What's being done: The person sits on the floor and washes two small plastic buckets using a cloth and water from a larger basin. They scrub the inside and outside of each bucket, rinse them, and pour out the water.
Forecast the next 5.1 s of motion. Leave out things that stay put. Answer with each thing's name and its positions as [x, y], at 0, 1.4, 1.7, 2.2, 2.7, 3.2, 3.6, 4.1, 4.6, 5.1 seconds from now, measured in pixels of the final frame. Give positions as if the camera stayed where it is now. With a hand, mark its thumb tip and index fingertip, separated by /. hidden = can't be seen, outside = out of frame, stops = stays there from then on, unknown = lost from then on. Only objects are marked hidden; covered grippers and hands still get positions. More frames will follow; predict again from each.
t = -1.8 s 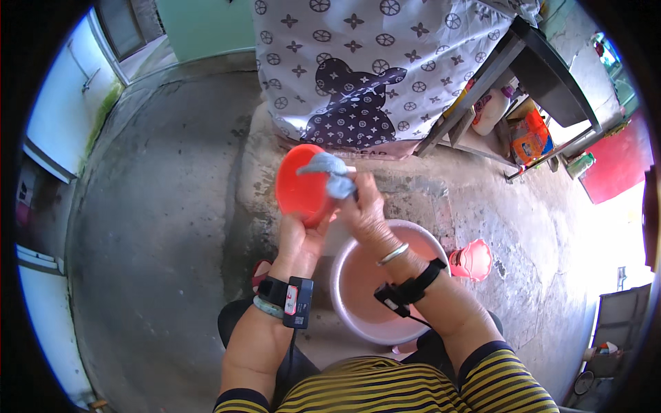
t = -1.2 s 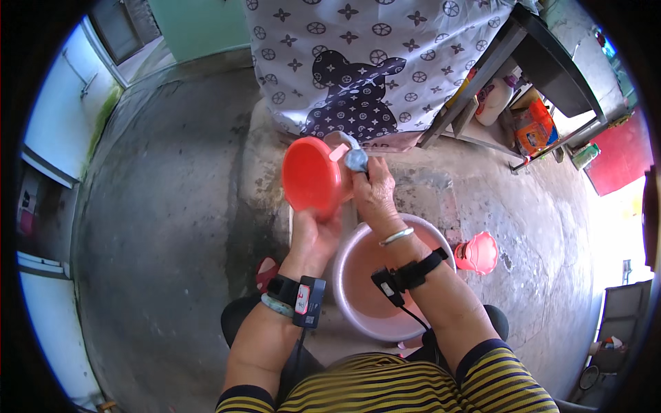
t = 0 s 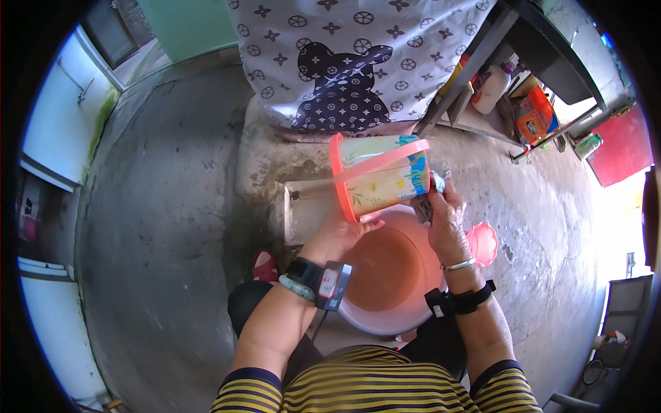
small pink bucket with printed sides: [382, 173] [330, 197] [336, 197] [327, 197] [371, 211] [377, 220] [359, 225] [362, 221] [386, 240] [364, 188]
blue-grey cloth: [432, 194] hidden [393, 280] [367, 247] [382, 185] [379, 188] [380, 213] [387, 204] [381, 223] [376, 238]
left hand: [361, 188]/[374, 186] [302, 189]/[308, 180] [308, 189]/[313, 181] [316, 191]/[320, 191] [372, 212]/[372, 219] [378, 225]/[374, 232] [339, 189]/[356, 189] [351, 194]/[363, 192] [380, 233]/[381, 229] [314, 184]/[318, 174]
right hand: [429, 185]/[421, 180] [371, 279]/[374, 272] [386, 273]/[390, 267] [374, 239]/[361, 239] [373, 203]/[375, 181] [370, 205]/[373, 197] [350, 226]/[350, 209] [360, 222]/[359, 197] [373, 212]/[374, 205] [372, 212]/[355, 207]

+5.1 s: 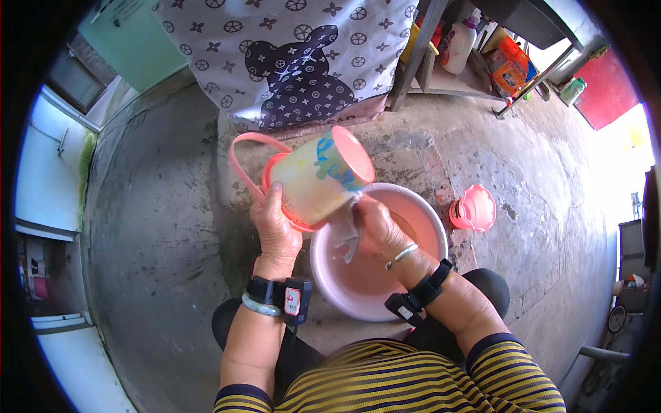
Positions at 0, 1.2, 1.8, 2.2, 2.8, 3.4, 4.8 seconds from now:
small pink bucket with printed sides: [318, 178] [295, 177] [293, 193] [327, 208] [322, 211] [289, 185] [332, 193]
blue-grey cloth: [347, 225] hidden [364, 208] [362, 175] [365, 185] [382, 244] [320, 201]
left hand: [266, 187]/[270, 175] [250, 190]/[268, 171] [255, 199]/[267, 186] [292, 199]/[303, 191] [287, 199]/[296, 195] [260, 189]/[268, 174] [319, 197]/[328, 200]
right hand: [337, 200]/[318, 199] [376, 249]/[379, 240] [373, 194]/[356, 187] [358, 174]/[362, 163] [359, 182]/[359, 173] [358, 257]/[360, 252] [326, 209]/[327, 193]

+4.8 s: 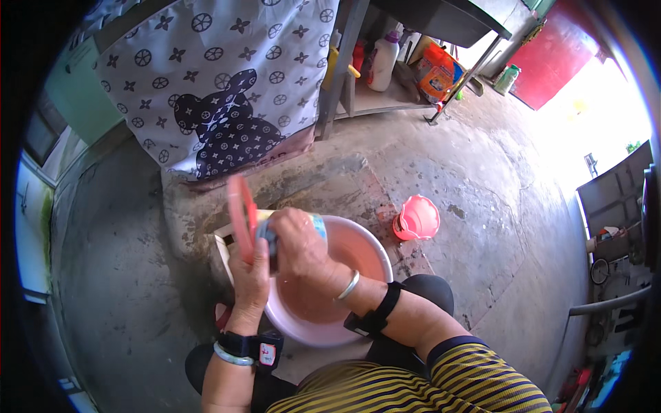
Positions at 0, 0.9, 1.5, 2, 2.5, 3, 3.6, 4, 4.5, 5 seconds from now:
small pink bucket with printed sides: [275, 232] [271, 235] [257, 225] [261, 237] [294, 272] [285, 246] [290, 242] [323, 244] [325, 252] [312, 256]
blue-grey cloth: [268, 240] [316, 216] [307, 215] [331, 199] [266, 227] [294, 240] hidden hidden hidden hidden
left hand: [262, 238]/[273, 239] [272, 277]/[279, 256] [233, 247]/[229, 228] [241, 250]/[234, 227] [278, 262]/[276, 240] [271, 249]/[262, 229] [252, 243]/[248, 227] [268, 242]/[278, 216] [296, 265]/[277, 219] [271, 245]/[298, 239]
right hand: [274, 246]/[274, 231] [309, 215]/[300, 213] [304, 204]/[289, 200] [334, 171]/[322, 177] [282, 239]/[275, 227] [300, 239]/[291, 234] [310, 218]/[295, 218] [343, 207]/[319, 211] [344, 215]/[323, 217] [345, 224]/[325, 224]

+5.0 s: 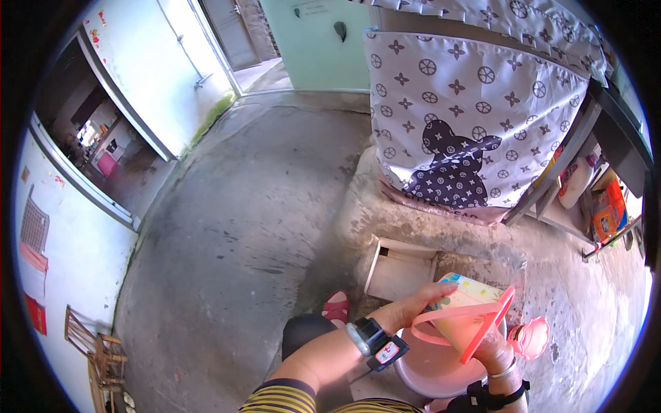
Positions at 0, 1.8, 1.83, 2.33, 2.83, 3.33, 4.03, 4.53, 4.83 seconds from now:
small pink bucket with printed sides: [468, 313] [441, 259] [441, 260] [422, 265] [433, 269] [437, 260] [444, 298] [440, 316] [449, 310]
left hand: [456, 286]/[467, 294] [430, 257]/[423, 235] [426, 255]/[420, 236] [368, 242]/[389, 237] [385, 254]/[404, 243] [390, 237]/[417, 230] [415, 269]/[432, 271] [423, 286]/[437, 284] [426, 281]/[440, 280]
right hand: [504, 305]/[488, 296] [433, 329]/[429, 327] [429, 330]/[425, 327] [416, 346]/[416, 343] [417, 347]/[417, 342] [490, 309]/[480, 297] [445, 325]/[435, 314] [424, 323]/[423, 304] [426, 321]/[427, 301]

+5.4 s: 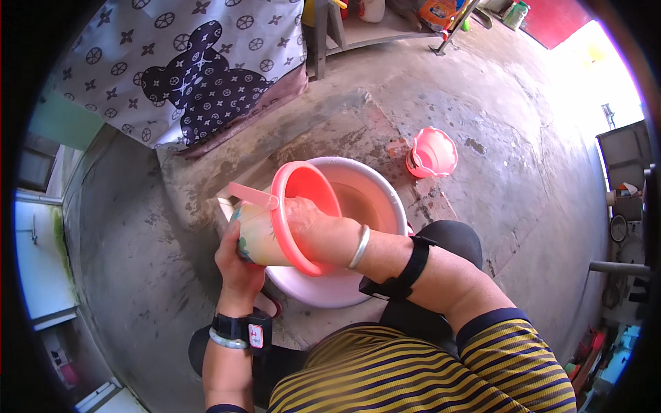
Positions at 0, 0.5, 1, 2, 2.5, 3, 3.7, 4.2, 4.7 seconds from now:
small pink bucket with printed sides: [284, 221] [279, 220] [284, 226] [286, 221] [282, 228] [212, 197] [210, 211] [226, 211] [275, 221]
blue-grey cloth: hidden hidden hidden hidden hidden [289, 196] [300, 226] [292, 201] hidden
left hand: [231, 221]/[254, 201] [219, 224]/[242, 203] [236, 216]/[253, 199] [236, 239]/[248, 189] [233, 238]/[253, 193] [164, 216]/[182, 192] [176, 231]/[197, 204] [173, 225]/[198, 193] [240, 228]/[248, 195]
right hand: [263, 250]/[252, 236] [252, 204]/[240, 209] [254, 245]/[240, 227] [276, 231]/[265, 217] [275, 230]/[267, 219] [293, 214]/[288, 207] [311, 237]/[310, 234] [303, 187]/[273, 188] [264, 240]/[249, 240]

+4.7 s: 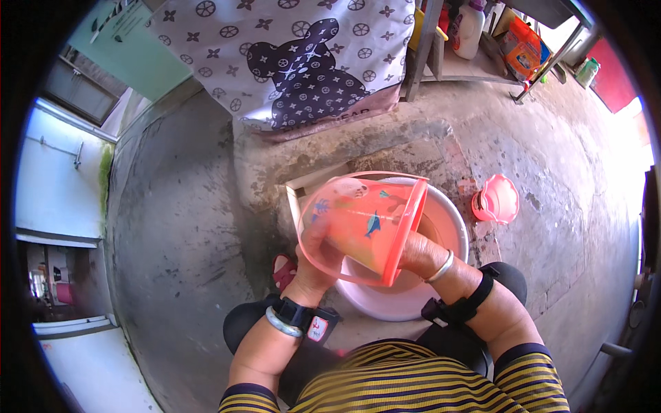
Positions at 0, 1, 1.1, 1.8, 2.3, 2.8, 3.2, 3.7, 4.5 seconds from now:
small pink bucket with printed sides: [364, 224] [360, 220] [363, 221] [365, 220] [316, 195] [308, 197] [303, 201] [304, 206] [343, 229]
blue-grey cloth: hidden hidden hidden hidden [401, 189] [385, 199] [392, 223] [395, 238] [369, 177]
left hand: [332, 221]/[340, 193] [317, 215]/[334, 192] [318, 217]/[338, 192] [319, 216]/[344, 200] [259, 190]/[283, 166] [262, 206]/[269, 179] [329, 222]/[252, 170] [339, 227]/[270, 173] [375, 247]/[333, 179]
right hand: [349, 238]/[332, 234] [339, 238]/[327, 235] [339, 240]/[328, 238] [341, 233]/[331, 233] [431, 177]/[421, 177] [392, 189]/[379, 190] [389, 247]/[387, 235] [390, 233]/[387, 228] [380, 184]/[382, 175]

